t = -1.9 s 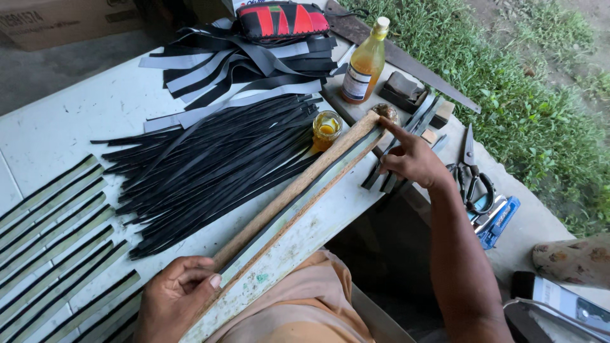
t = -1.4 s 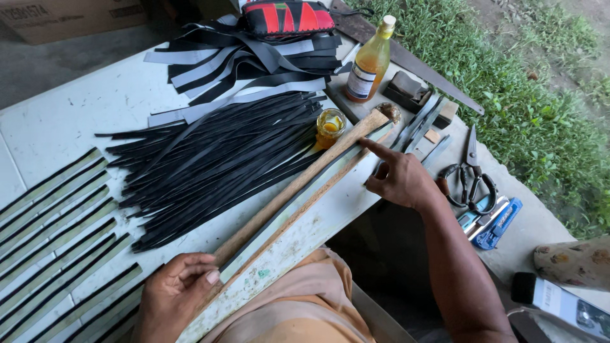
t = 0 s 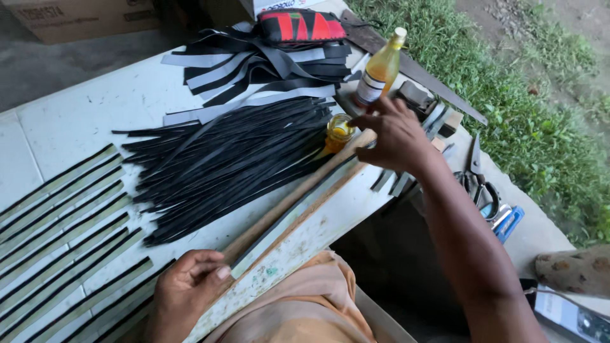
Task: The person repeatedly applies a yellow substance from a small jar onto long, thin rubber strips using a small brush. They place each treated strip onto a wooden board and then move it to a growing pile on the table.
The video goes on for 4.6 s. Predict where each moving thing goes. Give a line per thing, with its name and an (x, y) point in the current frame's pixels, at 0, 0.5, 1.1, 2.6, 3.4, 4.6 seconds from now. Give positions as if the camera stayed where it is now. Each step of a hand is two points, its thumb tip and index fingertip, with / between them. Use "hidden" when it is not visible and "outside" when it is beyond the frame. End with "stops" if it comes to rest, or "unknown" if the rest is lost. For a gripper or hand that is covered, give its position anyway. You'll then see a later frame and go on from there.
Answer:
glue-coated rubber strip with black edge: (303, 205) (302, 219) (308, 203) (297, 211) (299, 209) (277, 214)
left hand: (226, 271)/(223, 257) (222, 280)/(217, 266) (217, 276)/(209, 257) (213, 278)/(201, 262) (209, 280)/(193, 260) (203, 294)/(186, 278)
right hand: (361, 156)/(353, 127) (332, 163)/(335, 143) (360, 241)/(343, 176) (337, 148)/(338, 135) (317, 292)/(296, 208) (321, 180)/(322, 145)

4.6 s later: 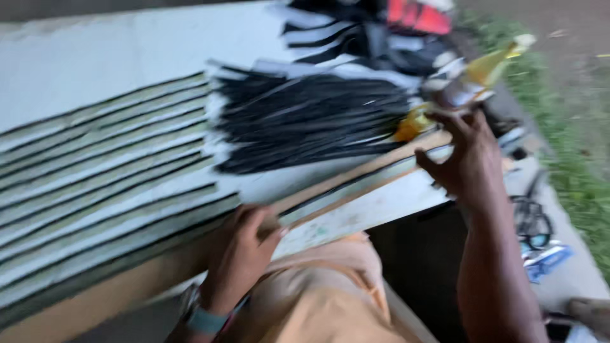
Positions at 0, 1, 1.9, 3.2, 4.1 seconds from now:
left hand: (284, 229)/(272, 210) (277, 220)/(267, 205) (286, 224)/(267, 199) (282, 231)/(278, 221) (278, 226)/(264, 208)
right hand: (414, 159)/(426, 125) (433, 163)/(432, 131) (377, 261)/(363, 186) (404, 211)/(396, 166) (467, 185)/(469, 149)

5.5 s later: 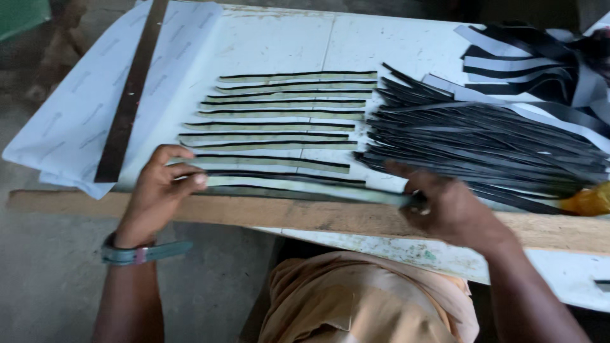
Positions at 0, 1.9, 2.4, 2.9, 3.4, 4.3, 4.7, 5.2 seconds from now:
glue-coated rubber strip with black edge: (305, 191) (363, 213) stops
small glass jar of yellow glue: (591, 200) (591, 200) (591, 200) (591, 200) (591, 200) outside outside outside
wide grey and black strip: (530, 97) (530, 97) (529, 98) (522, 99) (568, 107) (564, 113) stops
left hand: (204, 178)/(192, 157) (271, 132)/(268, 115) (454, 110)/(448, 99) (450, 109)/(444, 105) (506, 107)/(503, 95) outside outside outside
right hand: (401, 202)/(387, 163) (469, 242)/(476, 196) (598, 244)/outside (581, 240)/outside (584, 244)/outside outside outside outside

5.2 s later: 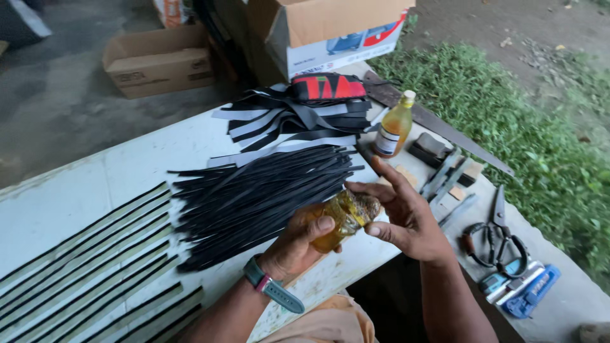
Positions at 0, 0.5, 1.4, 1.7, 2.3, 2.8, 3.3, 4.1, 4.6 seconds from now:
small glass jar of yellow glue: (335, 221) (305, 269) (279, 288) (265, 257) (264, 245) (429, 171) (409, 150) (411, 157) (411, 157)
crusty brown jar lid: (362, 207) (323, 245) (276, 261) (268, 238) (263, 228) (444, 160) (416, 141) (415, 150) (415, 150)
left hand: (327, 223)/(350, 211) (299, 255)/(331, 244) (267, 267)/(299, 249) (287, 258)/(285, 241) (280, 253)/(274, 223) (346, 256)/(332, 205) (327, 288)/(323, 272) (318, 303)/(322, 283) (274, 177)/(263, 147)
right hand: (370, 232)/(375, 159) (344, 270)/(337, 196) (289, 285)/(281, 231) (292, 262)/(288, 239) (288, 259)/(299, 213) (404, 188)/(435, 146) (399, 160)/(428, 128) (420, 152)/(452, 130) (307, 262)/(283, 202)

